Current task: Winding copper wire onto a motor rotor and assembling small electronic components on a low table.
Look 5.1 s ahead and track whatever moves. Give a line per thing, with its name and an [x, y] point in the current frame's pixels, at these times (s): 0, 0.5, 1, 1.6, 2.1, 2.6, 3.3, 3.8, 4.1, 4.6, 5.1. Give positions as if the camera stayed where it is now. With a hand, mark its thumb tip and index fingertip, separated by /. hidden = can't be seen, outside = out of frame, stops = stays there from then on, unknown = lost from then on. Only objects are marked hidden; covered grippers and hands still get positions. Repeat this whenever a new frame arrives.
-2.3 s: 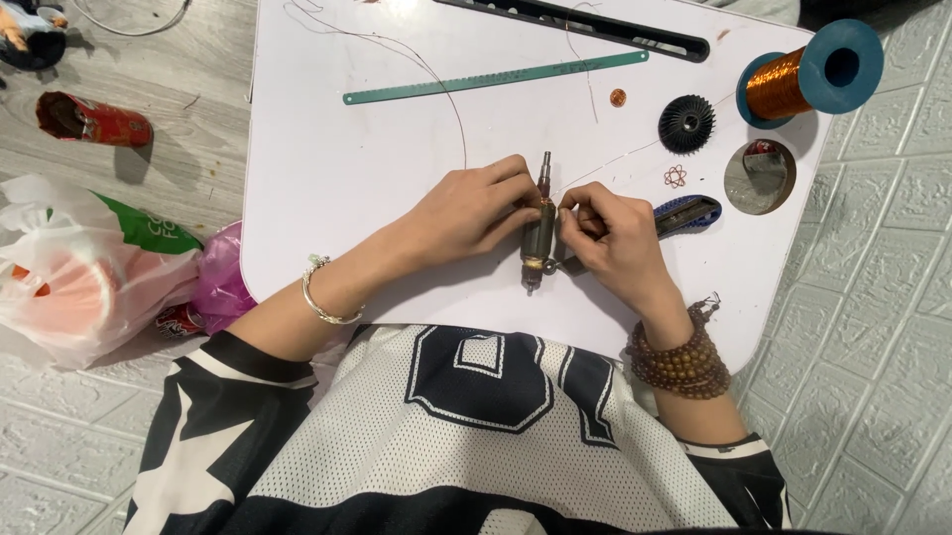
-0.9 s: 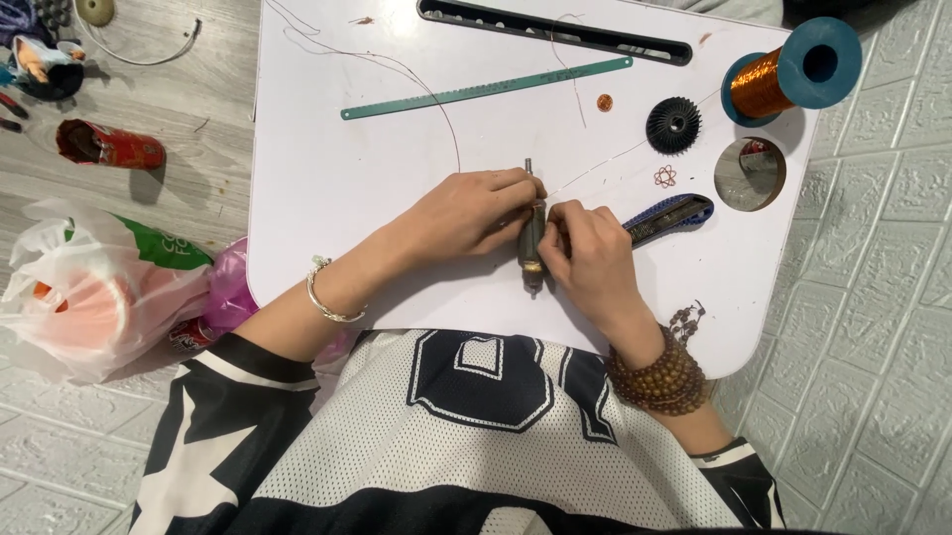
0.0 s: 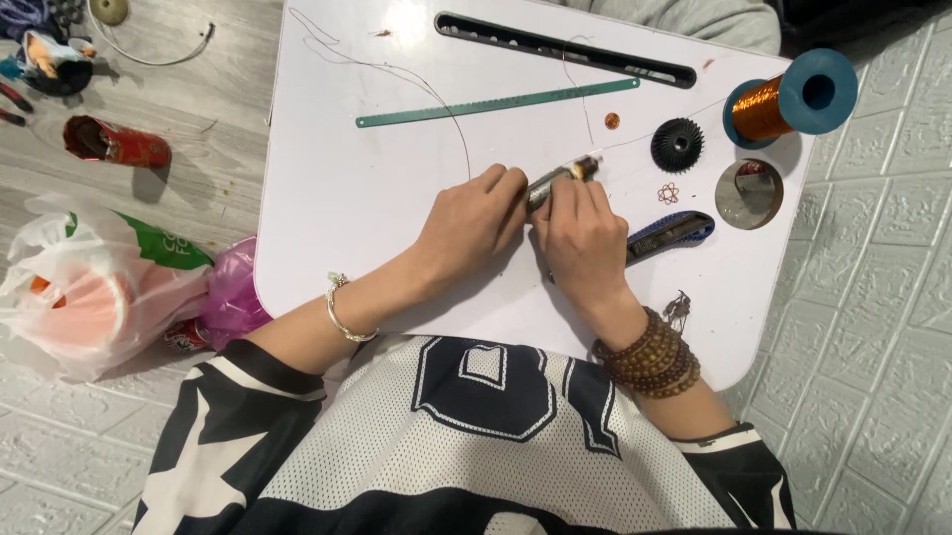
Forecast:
right hand: [555, 192]/[555, 193] [557, 198]/[558, 196] [561, 194]/[563, 195] [558, 196]/[560, 194] [556, 197]/[558, 196] [556, 206]/[555, 206] [554, 210]/[554, 210] stops

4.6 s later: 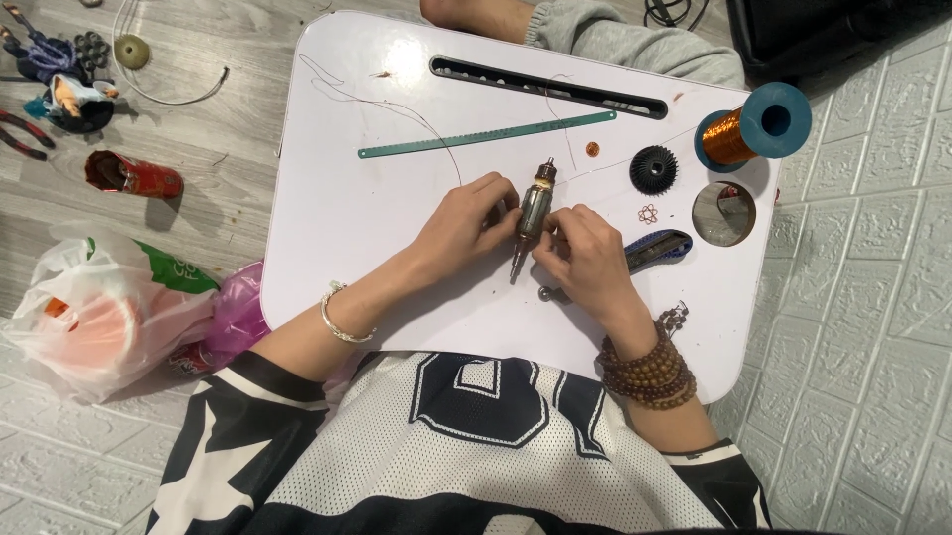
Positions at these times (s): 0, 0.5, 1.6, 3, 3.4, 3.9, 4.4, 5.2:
left hand: [518, 212]/[512, 212] [519, 209]/[514, 209] [517, 211]/[514, 212] [517, 207]/[511, 209] [514, 199]/[510, 201] [516, 201]/[513, 201] [532, 221]/[509, 213] [518, 235]/[516, 201]
right hand: [542, 231]/[545, 230] [541, 234]/[543, 233] [546, 234]/[546, 233] [547, 240]/[547, 236] [542, 242]/[546, 242] [541, 235]/[548, 230] [538, 230]/[541, 226] [557, 212]/[556, 202]

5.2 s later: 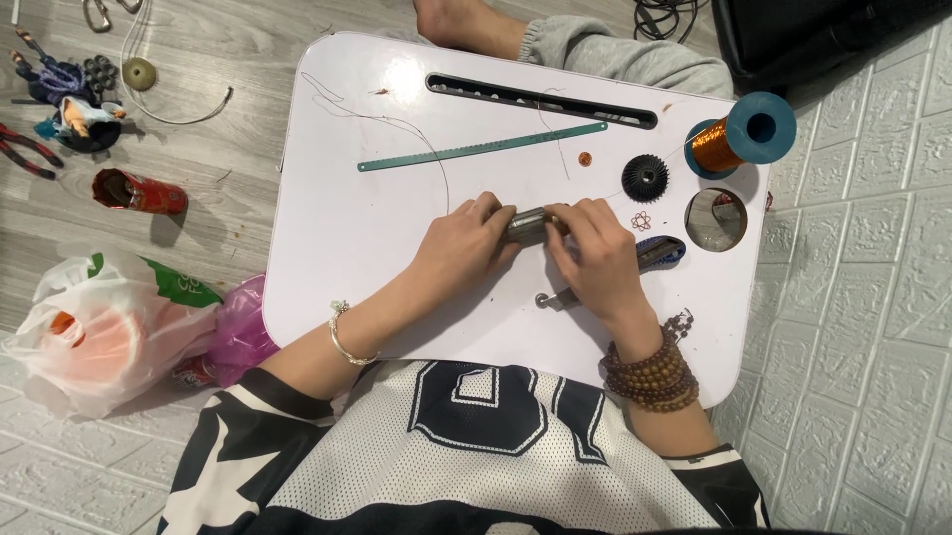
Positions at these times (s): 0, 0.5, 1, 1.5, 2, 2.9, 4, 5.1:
metal motor rotor: [528, 224] [532, 248] [545, 271] [551, 281] [554, 282] [560, 285] [531, 224] [510, 185]
left hand: [511, 244]/[508, 211] [511, 264]/[515, 232] [522, 287]/[539, 252] [528, 294]/[532, 254] [530, 297]/[545, 267] [534, 302]/[544, 268] [521, 247]/[514, 212] [512, 208]/[497, 185]
right hand: [548, 221]/[546, 211] [545, 220]/[548, 223] [552, 227]/[551, 227] [557, 231]/[554, 232] [561, 235]/[554, 230] [554, 230]/[554, 229] [538, 230]/[533, 230] [517, 236]/[509, 225]

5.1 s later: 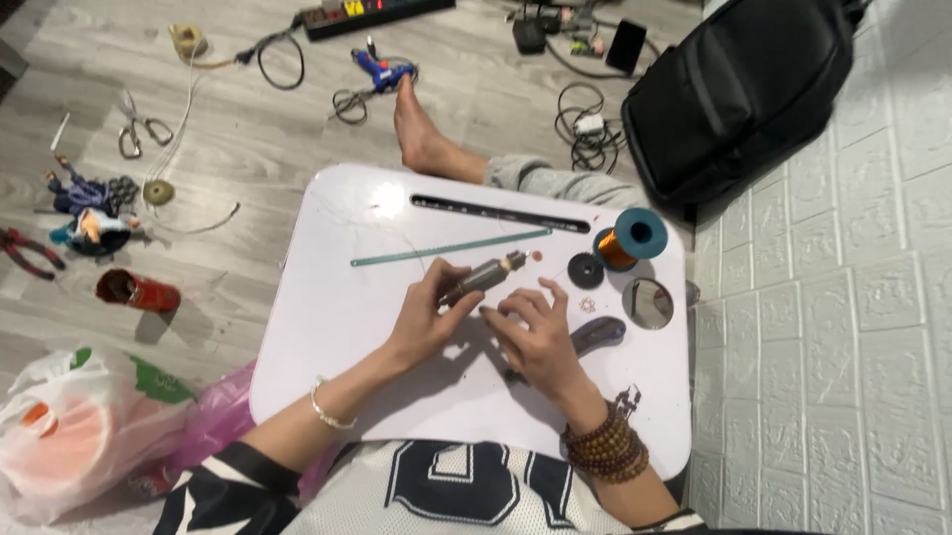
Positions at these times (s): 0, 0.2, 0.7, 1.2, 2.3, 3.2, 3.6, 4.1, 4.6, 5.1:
metal motor rotor: [482, 278] [490, 282] [496, 296] [497, 293] [502, 319] [511, 332] [509, 329] [482, 284] [444, 269] [284, 244]
teal spool of copper wire: [628, 241] [628, 241] [628, 241] [628, 241] [628, 241] [628, 241] [626, 226] [639, 225] [664, 231] [664, 230]
left hand: [483, 295]/[471, 278] [487, 302]/[478, 292] [492, 312]/[483, 299] [490, 310]/[487, 289] [498, 330]/[502, 312] [502, 338]/[498, 323] [497, 332]/[498, 318] [468, 289]/[469, 276] [425, 268]/[443, 255] [251, 242]/[267, 221]
right hand: [488, 320]/[482, 312] [491, 322]/[486, 315] [498, 323]/[497, 322] [496, 322]/[495, 321] [504, 313]/[501, 311] [512, 307]/[511, 298] [628, 224]/[628, 220] [661, 223]/[652, 218] [673, 206]/[684, 220] [679, 204]/[687, 221]

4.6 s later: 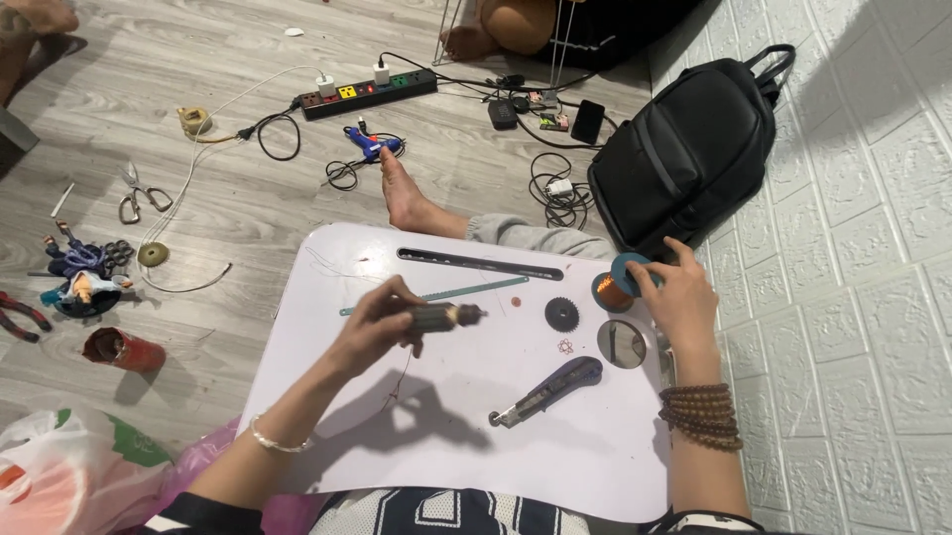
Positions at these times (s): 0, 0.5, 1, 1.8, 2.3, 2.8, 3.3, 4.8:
metal motor rotor: [428, 318] [282, 294] [99, 272] [523, 315] [561, 355] [521, 268] [512, 217] [532, 290]
teal spool of copper wire: [623, 282] [624, 283] [637, 293] hidden hidden [620, 303] stops
left hand: [411, 317]/[427, 306] [252, 292]/[267, 274] [65, 282]/[76, 231] [495, 339]/[493, 271] [536, 360]/[547, 302] [500, 289]/[507, 239] [483, 235]/[492, 196] [533, 307]/[533, 278]
right hand: [630, 262]/[642, 274] [636, 260]/[645, 275] [649, 277]/[652, 275] [572, 314]/[571, 255] [567, 279]/[567, 267] [521, 282]/[523, 285] [511, 292]/[505, 285] [533, 274]/[525, 276]

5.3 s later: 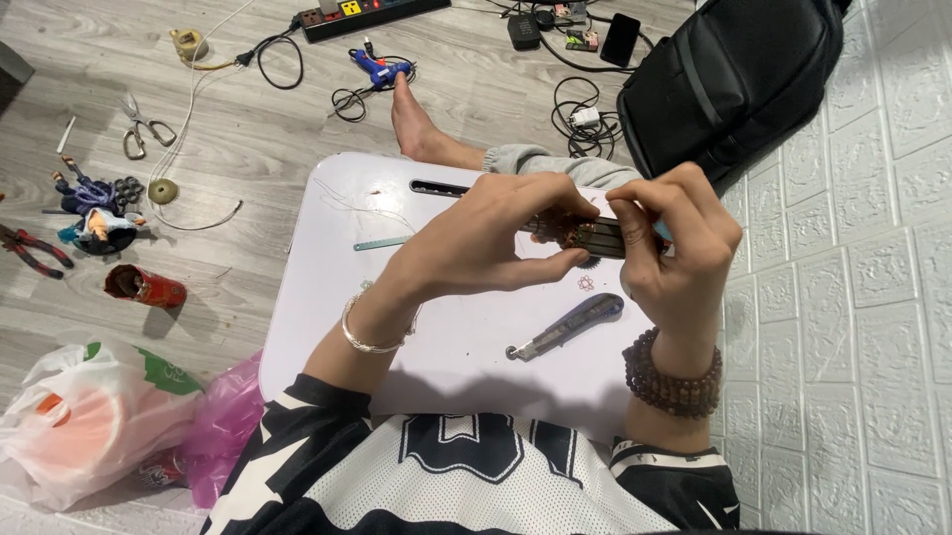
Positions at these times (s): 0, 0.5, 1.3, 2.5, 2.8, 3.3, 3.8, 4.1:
metal motor rotor: [599, 238] [606, 234] [592, 230] [607, 269] [612, 293] [597, 206] [592, 180] [585, 204]
left hand: [585, 252]/[588, 221] [585, 250]/[595, 210] [576, 249]/[572, 201] [580, 281]/[601, 223] [589, 303]/[622, 236] [573, 233]/[587, 161] [565, 196]/[585, 146] [567, 235]/[588, 172]
right hand: [615, 189]/[609, 196] [625, 183]/[611, 196] [619, 180]/[610, 187] [624, 218]/[618, 228] [624, 217]/[617, 225] [574, 230]/[570, 225] [584, 215]/[576, 222] [596, 215]/[597, 211]

